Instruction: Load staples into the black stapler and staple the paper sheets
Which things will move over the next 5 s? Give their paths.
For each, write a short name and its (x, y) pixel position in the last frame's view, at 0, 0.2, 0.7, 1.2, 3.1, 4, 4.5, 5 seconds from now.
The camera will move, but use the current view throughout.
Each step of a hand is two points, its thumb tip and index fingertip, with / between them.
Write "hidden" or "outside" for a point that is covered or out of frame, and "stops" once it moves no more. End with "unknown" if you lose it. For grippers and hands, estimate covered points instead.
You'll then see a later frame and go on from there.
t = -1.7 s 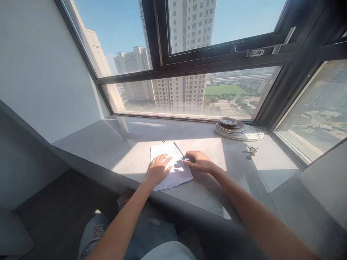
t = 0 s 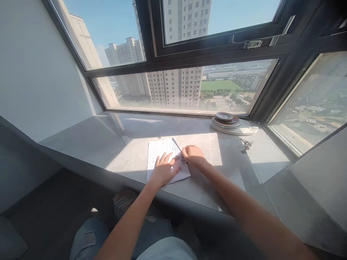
black stapler: (184, 157) (184, 156) (183, 155) (185, 155) (182, 159) (179, 164) stops
white paper sheets with writing: (167, 160) (167, 160) (167, 160) (167, 160) (179, 160) (180, 160) (173, 161) (167, 171)
long silver staple strip: (177, 144) (177, 144) (177, 144) (177, 144) (177, 144) (190, 141) (190, 143) (181, 146)
right hand: (184, 150)/(185, 158) (185, 150)/(185, 157) (184, 152)/(184, 154) (182, 153)/(184, 158) (178, 149)/(183, 158) (185, 143)/(188, 152) (180, 147)/(185, 155) (175, 154)/(181, 160)

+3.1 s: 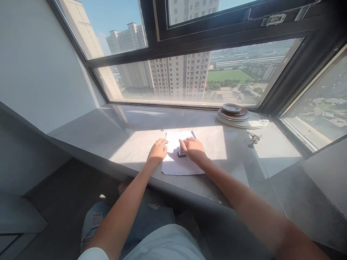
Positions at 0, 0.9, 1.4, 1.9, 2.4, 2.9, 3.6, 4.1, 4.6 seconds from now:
black stapler: (184, 152) (181, 157) (181, 157) (181, 157) (181, 157) (181, 157) (181, 157) (177, 153) (175, 149)
white paper sheets with writing: (181, 153) (182, 153) (175, 154) (169, 163) (172, 159) stops
long silver staple strip: (194, 135) (193, 134) (193, 136) (183, 139) stops
left hand: (165, 146)/(169, 143) (161, 135)/(163, 130) (155, 141)/(157, 138) (150, 142)/(153, 139) (160, 149)/(166, 146) (171, 163)/(170, 150) (169, 160)/(168, 150) (170, 161)/(167, 148) (145, 139)/(155, 136)
right hand: (180, 141)/(185, 150) (188, 135)/(191, 145) (182, 140)/(188, 148) (177, 146)/(183, 153) (179, 140)/(183, 149) (182, 139)/(184, 148) (181, 136)/(186, 148) (182, 136)/(187, 148) (179, 151)/(175, 148)

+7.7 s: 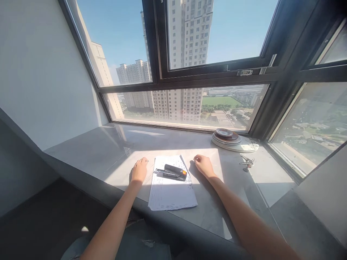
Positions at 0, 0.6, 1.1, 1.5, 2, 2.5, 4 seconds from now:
black stapler: (175, 173) (174, 172) (173, 171) (173, 171) (172, 172) (173, 170) (183, 173)
long silver staple strip: hidden (151, 164) (157, 169) (158, 170) (158, 170) hidden hidden
left hand: (144, 163)/(147, 162) (154, 165)/(157, 164) (160, 171)/(163, 170) (160, 172)/(162, 171) (159, 172)/(160, 169) (165, 181)/(166, 164) (133, 168)/(136, 163)
right hand: (197, 160)/(194, 161) (175, 168)/(175, 167) (173, 175)/(171, 168) (173, 174)/(171, 168) (173, 174)/(171, 168) (174, 174)/(172, 169) (160, 160)/(162, 153)

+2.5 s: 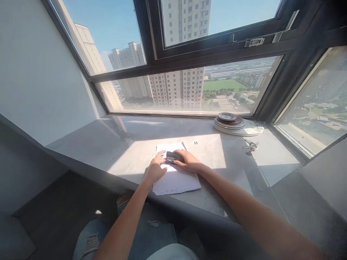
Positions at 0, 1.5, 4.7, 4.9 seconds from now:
black stapler: (174, 157) (184, 160) stops
left hand: (166, 169)/(166, 152) (134, 158)/(137, 154) stops
right hand: (175, 161)/(172, 156) (161, 148)/(162, 141) (246, 252)/(239, 246) (258, 215)/(257, 217)

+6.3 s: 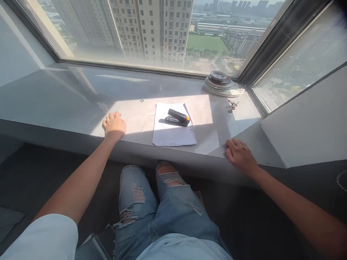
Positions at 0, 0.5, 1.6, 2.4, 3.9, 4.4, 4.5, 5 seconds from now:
black stapler: (178, 118) (178, 118) (184, 115) (203, 131) (199, 134) (207, 127) (207, 126) (222, 100)
white paper sheets with writing: (173, 125) (173, 125) (173, 125) (173, 128) (171, 127) (171, 127) (171, 127) (190, 127)
left hand: (120, 120)/(120, 116) (122, 120)/(121, 116) (119, 118)/(121, 116) (170, 134)/(171, 126) (193, 140)/(191, 127) (192, 141)/(190, 128) (195, 142)/(193, 129) (207, 143)/(202, 130)
right hand: (228, 147)/(229, 150) (229, 148)/(229, 150) (187, 119)/(187, 114) (204, 133)/(201, 126) (204, 135)/(192, 128) (212, 131)/(210, 121) (212, 130)/(212, 121) (218, 102)/(221, 97)

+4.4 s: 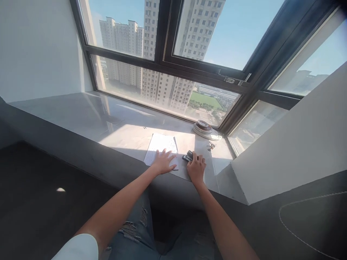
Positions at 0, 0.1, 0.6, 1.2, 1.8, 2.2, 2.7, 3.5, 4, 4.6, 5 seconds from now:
black stapler: (190, 157) (190, 156) (199, 140) (188, 138) (185, 142) (186, 143) (186, 143) (186, 139) (185, 138) (191, 138) (184, 142)
white paper sheets with writing: (162, 151) (162, 151) (176, 154) (185, 148) stops
left hand: (177, 165)/(177, 155) (178, 167)/(179, 157) (188, 170)/(186, 159) (176, 139)/(179, 140) (178, 138)/(181, 139) (179, 133)/(181, 135) (179, 128)/(180, 134) (181, 129)/(182, 130) (183, 131)/(182, 132) (180, 127)/(179, 128) (183, 132)/(183, 134)
right hand: (193, 161)/(192, 153) (193, 160)/(194, 153) (197, 140)/(200, 137) (189, 137)/(191, 135) (185, 143)/(186, 139) (189, 138)/(186, 138) (192, 142)/(187, 139) (189, 142)/(185, 135) (190, 140)/(184, 137) (190, 139)/(190, 137) (183, 140)/(185, 138)

